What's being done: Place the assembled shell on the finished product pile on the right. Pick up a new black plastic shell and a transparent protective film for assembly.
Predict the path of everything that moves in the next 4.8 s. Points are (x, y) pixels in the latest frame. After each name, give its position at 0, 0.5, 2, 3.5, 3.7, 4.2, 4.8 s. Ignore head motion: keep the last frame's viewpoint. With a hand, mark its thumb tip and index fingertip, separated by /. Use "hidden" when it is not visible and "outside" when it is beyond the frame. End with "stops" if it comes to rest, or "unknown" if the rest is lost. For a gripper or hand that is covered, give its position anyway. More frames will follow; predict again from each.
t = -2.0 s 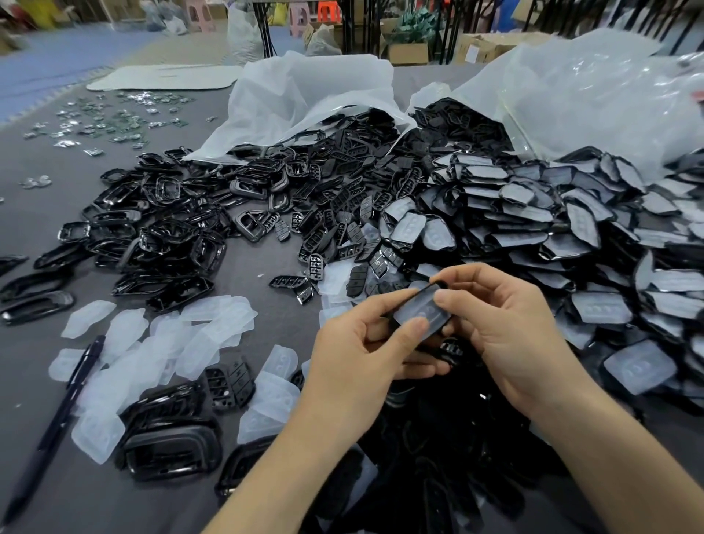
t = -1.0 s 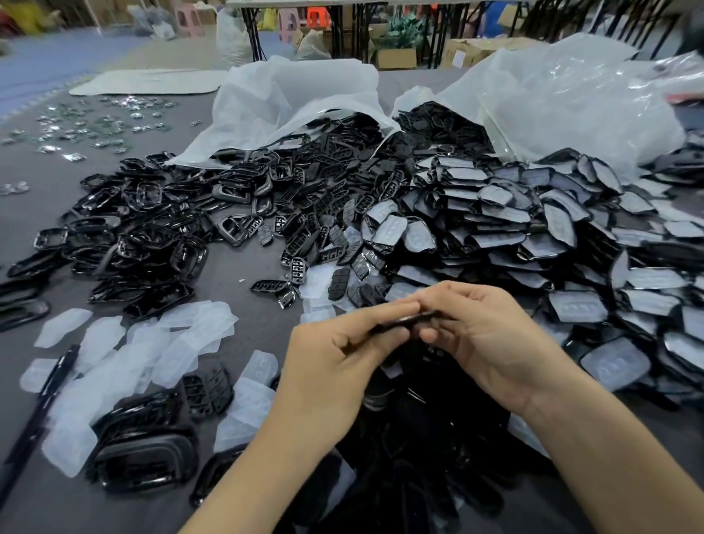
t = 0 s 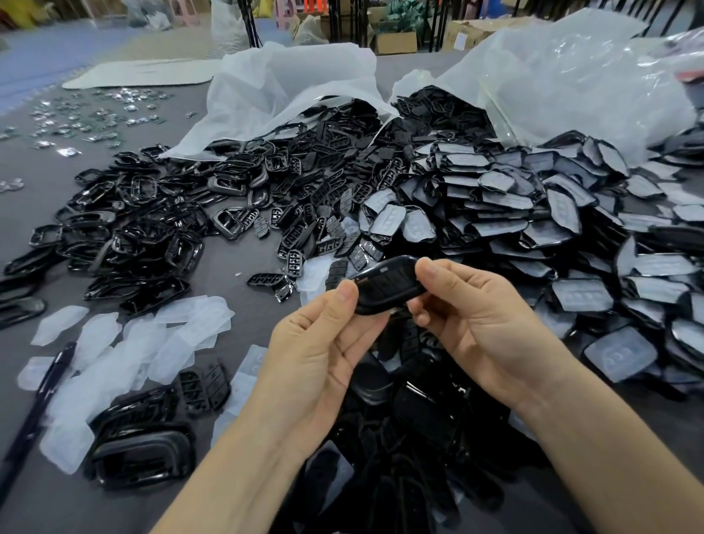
assembled black key shell with film: (387, 284) (391, 283) (383, 316) (703, 240) hidden hidden hidden
black button insert: hidden hidden hidden hidden hidden (303, 243) (301, 273)
left hand: (352, 285)/(387, 277) (361, 292)/(375, 298) (367, 311)/(392, 294) (389, 199)/(373, 160) (329, 253)/(310, 223) (292, 242)/(295, 232) (309, 269)/(314, 271)
right hand: (421, 272)/(406, 281) (424, 261)/(411, 278) (393, 291)/(401, 297) (689, 233)/outside (591, 183)/(583, 183) (310, 272)/(311, 237) (355, 311)/(353, 289)

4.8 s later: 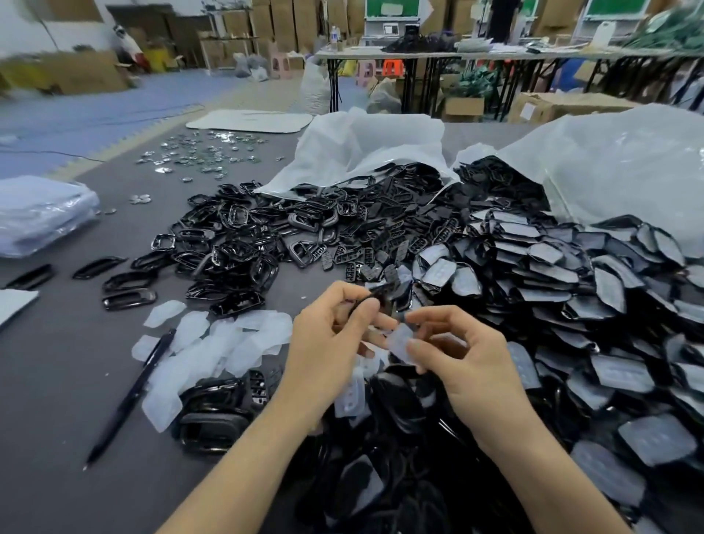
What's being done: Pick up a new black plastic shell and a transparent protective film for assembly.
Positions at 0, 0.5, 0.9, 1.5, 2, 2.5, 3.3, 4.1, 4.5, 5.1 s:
black plastic key shell frame: hidden hidden (398, 259) (388, 287) (395, 288) (414, 288) (420, 306) (428, 310) (428, 306) (420, 298)
black button insert: (362, 304) (400, 342) (432, 374) (409, 348) (416, 315) (428, 303) (437, 304) (464, 297) (477, 305) (471, 303)
translucent protective film: (401, 342) (449, 372) hidden hidden hidden hidden hidden hidden (495, 359) (485, 357)
left hand: (369, 301)/(374, 304) (316, 248)/(284, 264) (409, 274)/(395, 301) (398, 299)/(415, 304) (389, 310)/(406, 296) (403, 312)/(428, 306) (422, 336)/(420, 285) (415, 316)/(424, 305) (422, 323)/(422, 307) (413, 313)/(419, 300)
right hand: (402, 345)/(404, 325) (440, 352)/(445, 347) (431, 332)/(424, 321) (375, 362)/(391, 351) (424, 322)/(425, 333) (428, 314)/(439, 315) (438, 319)/(443, 293) (462, 312)/(461, 297) (464, 318)/(472, 304) (458, 312)/(462, 297)

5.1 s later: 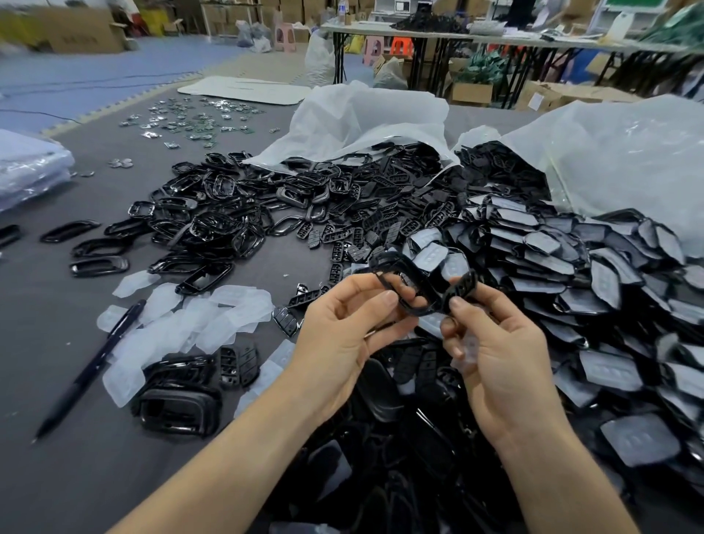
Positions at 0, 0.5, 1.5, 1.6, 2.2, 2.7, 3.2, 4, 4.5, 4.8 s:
black plastic key shell frame: (405, 282) (393, 290) (398, 281) (400, 284) (433, 306) (410, 306) (407, 305) (423, 326) (421, 332) (417, 338)
black button insert: (460, 291) (458, 303) (441, 299) (445, 299) (442, 291) (447, 293) (443, 296) (427, 320) (424, 328) (416, 328)
translucent protective film: (470, 348) (465, 348) (455, 348) (459, 348) (464, 345) (462, 347) hidden hidden hidden hidden
left hand: (396, 297)/(404, 284) (386, 294)/(400, 296) (395, 304)/(387, 252) (396, 305)/(394, 259) (404, 308)/(416, 300) (403, 313)/(415, 305) (397, 313)/(415, 300) (414, 330)/(435, 313) (418, 333)/(424, 332) (412, 341)/(415, 348)
right hand: (445, 300)/(450, 284) (428, 300)/(445, 291) (430, 301)/(427, 289) (428, 303)/(430, 291) (440, 305)/(434, 304) (440, 290)/(432, 307) (440, 299)/(427, 317) (422, 310)/(432, 312) (421, 313)/(442, 330) (421, 312)/(428, 324)

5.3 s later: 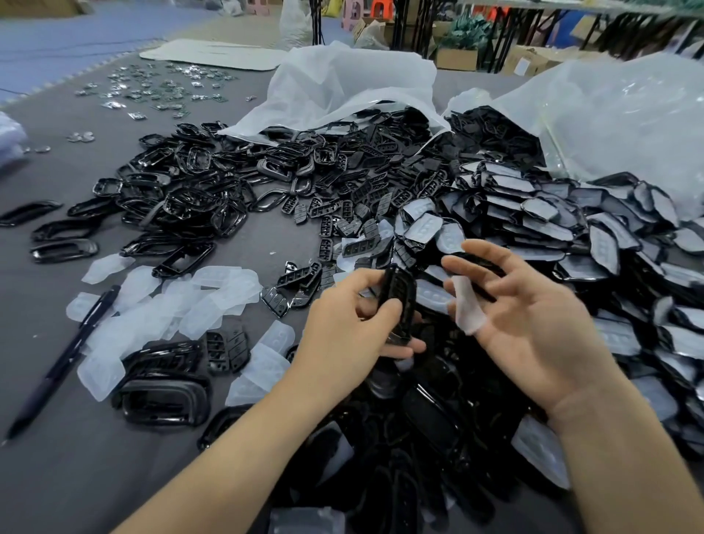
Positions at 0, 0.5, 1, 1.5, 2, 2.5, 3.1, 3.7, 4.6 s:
black plastic key shell frame: (397, 305) (397, 303) (394, 300) (396, 302) (397, 293) (394, 294) (394, 286) (405, 281) (405, 286)
black button insert: (399, 303) (398, 300) (397, 297) (397, 297) (400, 287) (397, 291) hidden hidden hidden
translucent protective film: (466, 305) (454, 295) (436, 294) (442, 271) (428, 288) (430, 280) (424, 280) (403, 313) (411, 301)
left hand: (394, 302)/(407, 289) (397, 300)/(406, 289) (394, 297)/(400, 282) (397, 298)/(405, 285) (396, 293)/(414, 285) (396, 291)/(415, 278) (393, 287)/(412, 276) (416, 296)/(422, 286) (411, 289)/(416, 248)
right hand: (473, 287)/(457, 248) (451, 283)/(456, 267) (441, 285)/(444, 263) (445, 282)/(447, 260) (393, 303)/(414, 282) (430, 266)/(424, 253) (445, 281)/(430, 269) (414, 296)/(415, 288) (424, 275)/(429, 278)

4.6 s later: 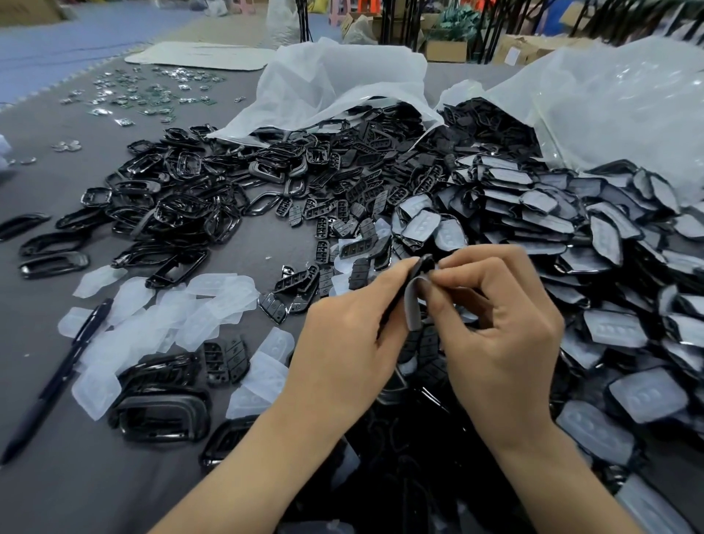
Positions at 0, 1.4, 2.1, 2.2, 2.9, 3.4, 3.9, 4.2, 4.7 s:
black plastic key shell frame: (407, 288) (417, 305) (409, 309) (410, 310) (403, 303) (406, 302) (414, 310) (407, 297) (429, 281)
left hand: (413, 291)/(416, 248) (413, 285)/(433, 308) (401, 294)/(436, 306) (401, 297)/(435, 306) (388, 292)/(430, 307) (380, 295)/(426, 315) (413, 298)/(419, 279) (401, 285)/(416, 260) (404, 284)/(435, 274)
right hand: (426, 276)/(432, 279) (439, 306)/(433, 290) (428, 291)/(427, 295) (428, 293)/(427, 295) (422, 285)/(415, 291) (435, 265)/(419, 286) (427, 272)/(426, 277) (426, 298)/(412, 283) (466, 286)/(450, 276)

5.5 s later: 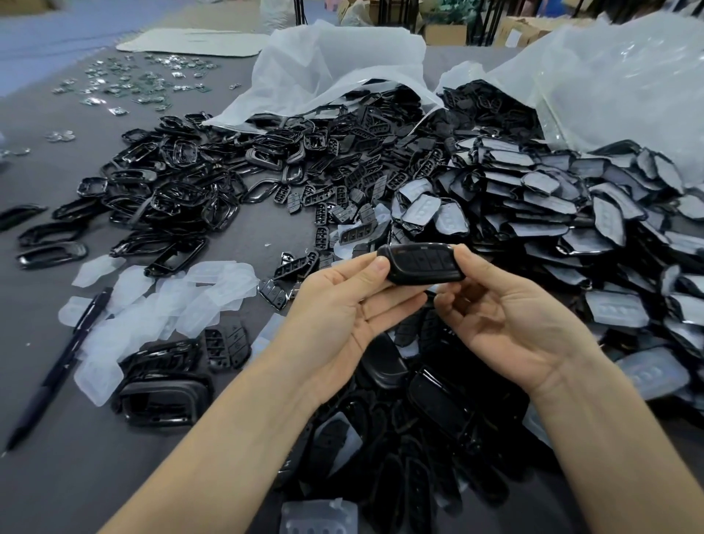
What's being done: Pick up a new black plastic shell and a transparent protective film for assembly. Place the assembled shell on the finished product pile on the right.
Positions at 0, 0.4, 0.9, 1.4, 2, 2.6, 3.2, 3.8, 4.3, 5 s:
black plastic key shell frame: (421, 264) (422, 259) (433, 254) (465, 275) (453, 285) (638, 270) hidden hidden hidden hidden
black button insert: (425, 261) (425, 257) (435, 251) hidden hidden hidden hidden hidden hidden hidden
translucent protective film: hidden hidden hidden (465, 275) (450, 291) (638, 270) hidden hidden hidden hidden
black button insert with a film piece: hidden hidden hidden hidden hidden hidden hidden (412, 282) (434, 287) (436, 287)
left hand: (389, 263)/(416, 258) (390, 260)/(413, 255) (410, 253)/(420, 245) (436, 289)/(458, 284) (445, 310)/(458, 304) (542, 389)/(553, 343) (394, 307)/(427, 296) (307, 209)/(300, 181) (307, 206)/(303, 203) (263, 174)/(269, 163)
right hand: (454, 252)/(448, 257) (461, 246)/(459, 245) (465, 246)/(455, 239) (466, 257)/(472, 242) (452, 271)/(451, 255) (678, 238)/(668, 217) (447, 242)/(440, 246) (415, 265)/(416, 267) (427, 262)/(427, 268) (426, 265)/(423, 271)

